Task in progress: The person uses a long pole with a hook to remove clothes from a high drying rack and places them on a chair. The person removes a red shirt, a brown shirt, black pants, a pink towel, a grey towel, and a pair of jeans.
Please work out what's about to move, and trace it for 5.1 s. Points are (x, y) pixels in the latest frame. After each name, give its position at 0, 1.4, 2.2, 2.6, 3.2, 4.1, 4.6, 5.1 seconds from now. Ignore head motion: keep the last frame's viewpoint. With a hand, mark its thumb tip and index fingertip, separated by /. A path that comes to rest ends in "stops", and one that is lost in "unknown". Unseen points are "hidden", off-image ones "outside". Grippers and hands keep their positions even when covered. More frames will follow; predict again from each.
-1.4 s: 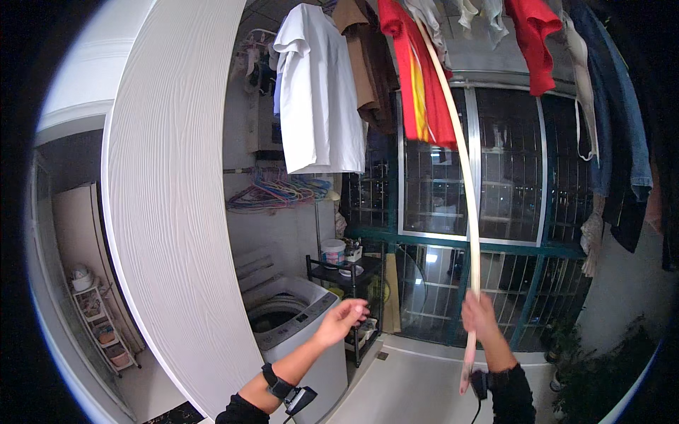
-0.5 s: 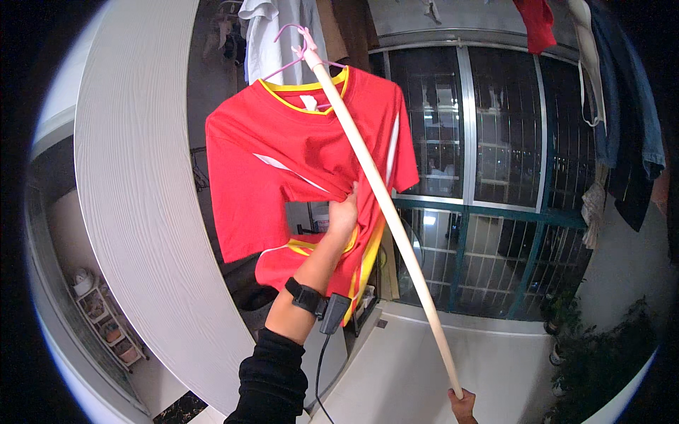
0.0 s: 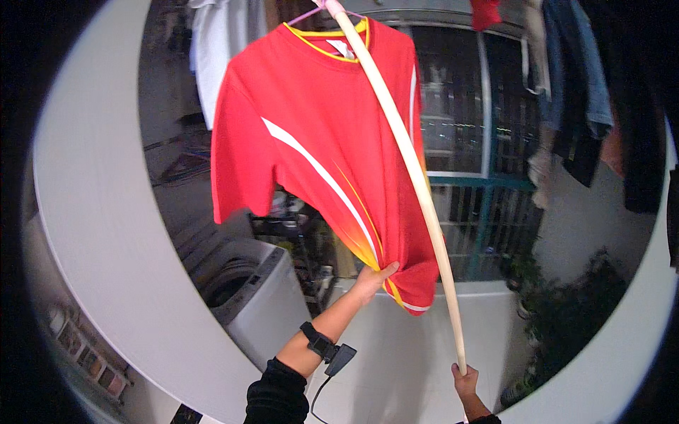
long cream clothes pole with pink hook: (422, 191) hidden hidden hidden hidden hidden (634, 291) (535, 174)
red and yellow T-shirt on hanger: (339, 148) outside outside outside hidden outside stops
left hand: (398, 265)/(393, 252) outside outside outside outside outside outside (466, 321)/(482, 311)

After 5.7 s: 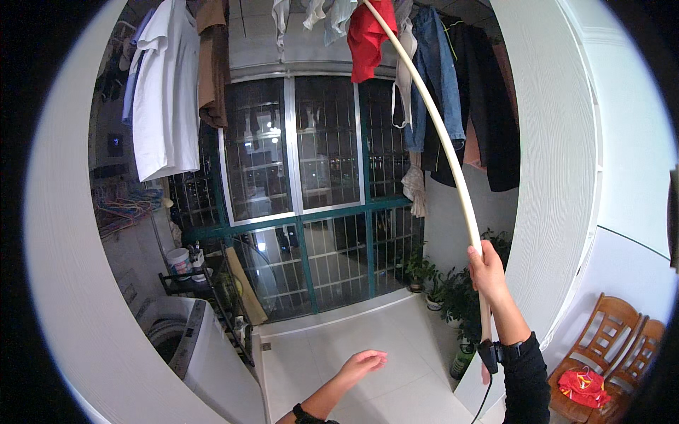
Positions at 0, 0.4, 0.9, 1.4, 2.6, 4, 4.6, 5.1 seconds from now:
long cream clothes pole with pink hook: (458, 175) (454, 155) (432, 166) (437, 234) hidden hidden (512, 186) (358, 177)
red shorts on hanger: (369, 37) (379, 43) (367, 59) (378, 147) (631, 267) (582, 392) stops
left hand: (378, 357)/(386, 355) (368, 354)/(375, 351) (358, 351)/(365, 349) (344, 294)/(338, 293) (618, 318)/(617, 309) (491, 402)/(493, 399) (354, 404)/(361, 392) (288, 412)/(290, 403)
right hand: (470, 251)/(471, 254) (467, 212)/(472, 199) (445, 215)/(445, 216) (463, 347)/(465, 355) unknown

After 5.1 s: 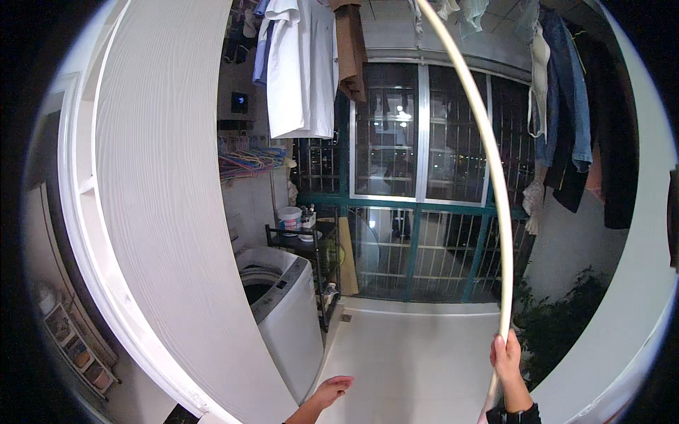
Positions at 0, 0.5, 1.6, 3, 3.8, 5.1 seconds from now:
long cream clothes pole with pink hook: (498, 180) (451, 167) (390, 184) hidden hidden hidden
brown shirt on hanger: (350, 51) (350, 51) (355, 108) (618, 238) hidden hidden
left hand: (346, 387)/(352, 379) (314, 384)/(318, 378) (326, 266)/(306, 260) (629, 328)/(631, 314) unknown
right hand: (498, 337)/(496, 340) (460, 182)/(446, 188) (405, 307)/(410, 313) unknown

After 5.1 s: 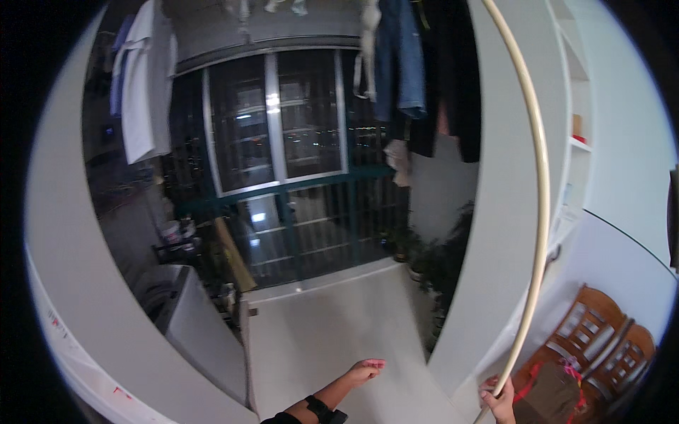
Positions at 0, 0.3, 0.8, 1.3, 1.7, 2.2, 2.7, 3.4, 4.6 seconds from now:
long cream clothes pole with pink hook: (543, 191) (454, 167) (454, 153) (444, 127) (433, 101) (419, 140) (436, 169) (538, 240) outside
black pants with green trim on hanger: (426, 90) (426, 90) (426, 90) (426, 90) (427, 82) (426, 94) (430, 98) (504, 151) (585, 375)
left hand: (379, 371)/(385, 362) (294, 367)/(297, 360) (286, 349)/(291, 347) (326, 325)/(327, 321) (325, 326)/(326, 321) (327, 328)/(329, 321) (333, 315)/(338, 314) (455, 216)/(434, 195) outside
right hand: (486, 393)/(493, 386) (437, 341)/(437, 351) (456, 178)/(453, 181) (445, 134)/(441, 139) (429, 99)/(429, 105) (415, 183)/(422, 177) (422, 276)/(430, 268) (483, 384)/(480, 393) unknown

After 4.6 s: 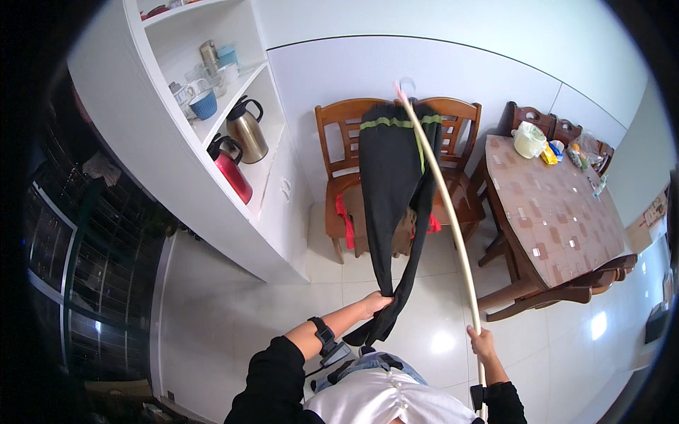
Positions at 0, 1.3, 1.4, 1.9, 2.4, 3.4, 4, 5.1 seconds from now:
long cream clothes pole with pink hook: (454, 223) (398, 80) (299, 81) (124, 158) (67, 146) (80, 141) (89, 160) (182, 154)
black pants with green trim on hanger: (395, 180) (378, 214) stops
left hand: (398, 299)/(398, 304) (384, 299)/(381, 250) (362, 291)/(363, 252) (139, 276)/(132, 251) (145, 346)/(138, 336) (125, 300)/(128, 294) (109, 252)/(109, 237) (92, 241)/(125, 219)
right hand: (469, 328)/(472, 338) (410, 307)/(418, 316) (376, 302)/(385, 309) (261, 324)/(266, 322) (99, 192)/(107, 195) (114, 187)/(120, 185) (169, 279)/(173, 275) (285, 342)/(297, 351)

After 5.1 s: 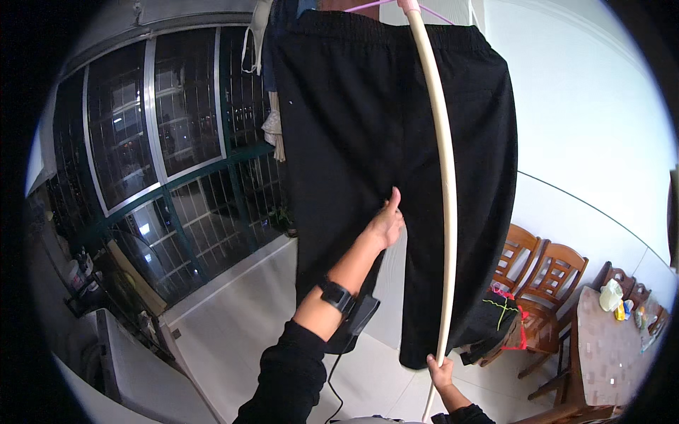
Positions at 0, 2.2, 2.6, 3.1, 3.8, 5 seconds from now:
long cream clothes pole with pink hook: (449, 196) (439, 245) (478, 270) (536, 313) (611, 301) (606, 354)
plain black pants on pink hanger: (398, 159) (448, 255) (508, 253) (509, 290) (586, 319) (548, 245)
left hand: (390, 188)/(406, 200) (369, 186)/(365, 169) (452, 198)/(451, 182) (523, 229)/(519, 216) (557, 293)/(561, 282) (536, 201)/(526, 201)
right hand: (427, 355)/(430, 366) (474, 379)/(475, 385) (482, 390)/(482, 398) (503, 422)/outside (581, 324)/(579, 321) (607, 342)/(599, 348)

